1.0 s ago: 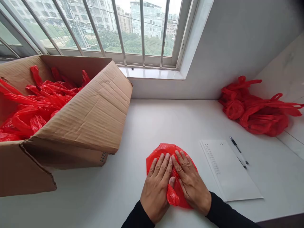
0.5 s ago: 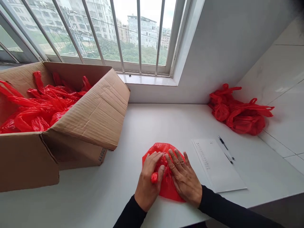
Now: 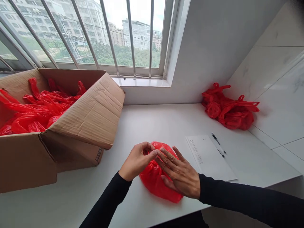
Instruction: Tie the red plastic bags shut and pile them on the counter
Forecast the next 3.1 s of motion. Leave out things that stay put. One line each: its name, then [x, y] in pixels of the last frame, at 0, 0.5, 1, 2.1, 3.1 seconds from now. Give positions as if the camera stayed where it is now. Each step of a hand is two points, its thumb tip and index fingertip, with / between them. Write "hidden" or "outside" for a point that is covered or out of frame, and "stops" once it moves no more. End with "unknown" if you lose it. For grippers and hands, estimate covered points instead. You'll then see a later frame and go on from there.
wide knotted red plastic bag: [159, 174] [163, 174] [165, 173] [172, 173] [163, 177]
left hand: [160, 150]/[156, 154] [157, 149]/[152, 157] [165, 152]/[159, 153] [162, 140]/[163, 145] [150, 143]/[148, 126]
right hand: [164, 174]/[155, 158] [167, 175]/[156, 162] [164, 177]/[155, 160] [166, 143]/[162, 144] [163, 173]/[155, 159]

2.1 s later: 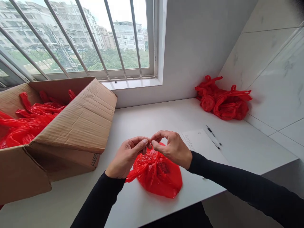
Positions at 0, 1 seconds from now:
left hand: [149, 141]/[151, 146] [141, 144]/[137, 128]
right hand: [154, 143]/[150, 145] [157, 172]/[148, 159]

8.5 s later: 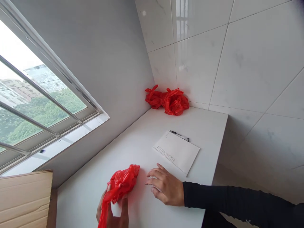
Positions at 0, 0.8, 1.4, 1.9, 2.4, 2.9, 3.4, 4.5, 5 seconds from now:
small red plastic bag of candies: [121, 184] [126, 226] [124, 224] outside [125, 225] [130, 202] [130, 203] [123, 218] outside
left hand: [123, 194]/[114, 187] [116, 221]/[119, 221] [102, 223]/[102, 224] outside outside/[103, 225] outside/[115, 225] outside/[108, 227] outside outside
right hand: [152, 189]/[145, 184] [125, 209]/[122, 202] [122, 215]/[125, 210] [119, 224]/[121, 217] [123, 211]/[125, 210] [132, 183]/[133, 188] [137, 173]/[137, 174] [121, 213]/[120, 208] [130, 206]/[137, 213]

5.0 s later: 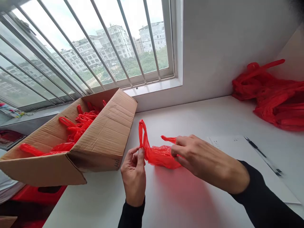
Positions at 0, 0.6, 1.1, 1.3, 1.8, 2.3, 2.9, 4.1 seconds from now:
small red plastic bag of candies: [164, 156] [167, 153] [169, 156] [169, 162] [167, 158] [166, 155] [168, 159] [172, 156]
left hand: [143, 148]/[143, 149] [151, 153]/[152, 150] [152, 155]/[153, 158] [155, 157]/[155, 158] [139, 156]/[145, 157] [145, 165]/[150, 161] [145, 167]/[142, 153] [150, 162]/[143, 148]
right hand: [180, 153]/[183, 162] [174, 158]/[167, 139] [175, 156]/[177, 158] [174, 156]/[176, 156] [177, 153]/[175, 152] [169, 145]/[171, 148] [169, 160]/[167, 155] [173, 140]/[176, 146]

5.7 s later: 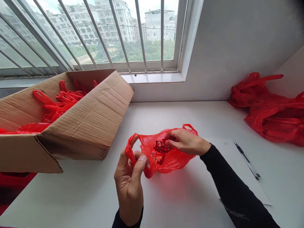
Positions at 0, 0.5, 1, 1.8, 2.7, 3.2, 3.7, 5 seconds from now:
small red plastic bag of candies: [165, 153] [163, 152] [160, 154] [163, 152] [165, 148] [173, 147] [171, 147] [173, 158]
right hand: [169, 144]/[166, 147] [164, 142]/[165, 144] [160, 144]/[162, 145] [165, 142]/[164, 141] [195, 137]/[183, 137] unknown

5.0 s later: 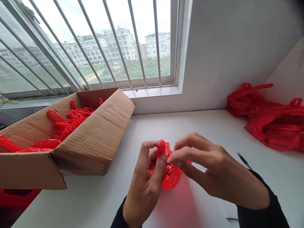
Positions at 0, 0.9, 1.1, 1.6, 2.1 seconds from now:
small red plastic bag of candies: [169, 171] [167, 177] [164, 175] [163, 174] [162, 179]
left hand: [167, 159]/[165, 152] [160, 151]/[163, 157] [153, 148]/[160, 144] [154, 163]/[158, 153] [146, 163]/[148, 145]
right hand: [180, 162]/[170, 163] [165, 153]/[162, 150] [165, 158]/[164, 157] [161, 145]/[155, 148] [163, 149]/[164, 155]

